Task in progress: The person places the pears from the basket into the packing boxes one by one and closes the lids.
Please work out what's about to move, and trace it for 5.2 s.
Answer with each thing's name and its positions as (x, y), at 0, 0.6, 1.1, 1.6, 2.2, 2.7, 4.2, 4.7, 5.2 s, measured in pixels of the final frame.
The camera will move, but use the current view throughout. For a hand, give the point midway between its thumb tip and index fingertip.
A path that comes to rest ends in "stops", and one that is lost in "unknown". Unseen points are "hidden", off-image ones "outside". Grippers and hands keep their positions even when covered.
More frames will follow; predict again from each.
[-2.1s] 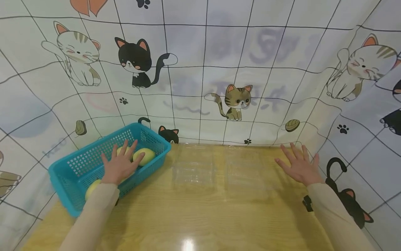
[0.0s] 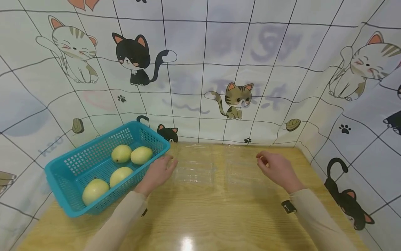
left hand: (177, 159) (180, 172) (177, 175) (175, 178) (175, 178) (180, 179) (181, 164) (159, 137) (145, 134)
right hand: (260, 160) (252, 163) (241, 163) (226, 164) (212, 179) (217, 178) stops

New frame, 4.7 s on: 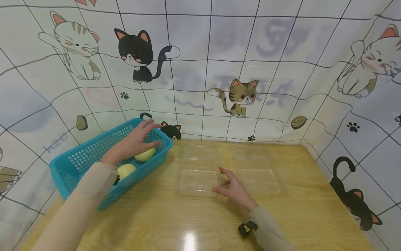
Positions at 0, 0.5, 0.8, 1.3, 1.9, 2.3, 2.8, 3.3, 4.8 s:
yellow pear: (145, 154) (145, 154) (145, 154) (145, 154) (145, 154) (144, 153) (145, 151) (146, 145) (168, 137)
left hand: (162, 135) (148, 131) (148, 132) (148, 135) (146, 146) (150, 150) (149, 149) (150, 142) (172, 136)

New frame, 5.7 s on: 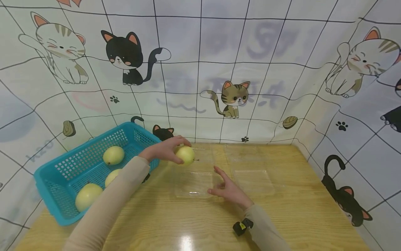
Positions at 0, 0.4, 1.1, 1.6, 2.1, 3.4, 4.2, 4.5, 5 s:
yellow pear: (185, 155) (195, 170) (202, 181) (200, 177) (200, 177) (204, 175) stops
left hand: (190, 156) (199, 171) (206, 181) (201, 174) (200, 174) (200, 168) (191, 153) (183, 142) (165, 130)

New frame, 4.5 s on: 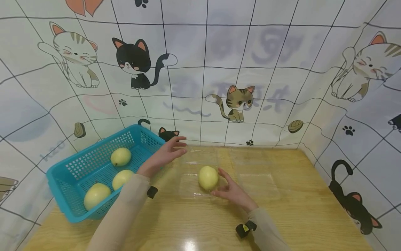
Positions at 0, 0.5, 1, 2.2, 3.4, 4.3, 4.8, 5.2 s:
yellow pear: (121, 157) (121, 157) (121, 157) (121, 157) (119, 157) (124, 146) (135, 140) (147, 139)
left hand: (188, 145) (170, 132) (149, 132) (117, 144) (122, 152) (128, 141) (139, 134) (152, 133)

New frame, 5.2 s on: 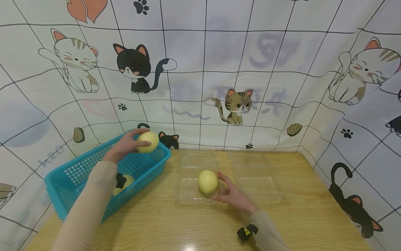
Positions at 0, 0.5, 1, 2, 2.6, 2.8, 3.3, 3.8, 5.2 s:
yellow pear: (148, 142) (164, 150) (180, 161) (190, 186) (189, 188) stops
left hand: (152, 137) (169, 145) (185, 158) (196, 184) (192, 185) (193, 181) (195, 181) (192, 171) (181, 164)

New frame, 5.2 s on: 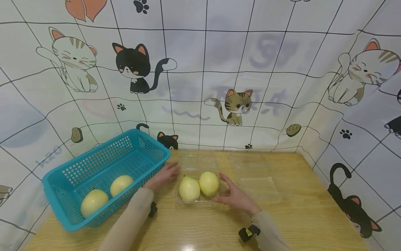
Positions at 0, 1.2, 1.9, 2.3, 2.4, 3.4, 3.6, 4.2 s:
right hand: (219, 186) (223, 165) (220, 160) (221, 159) (222, 159) (225, 159) (226, 160) (228, 164)

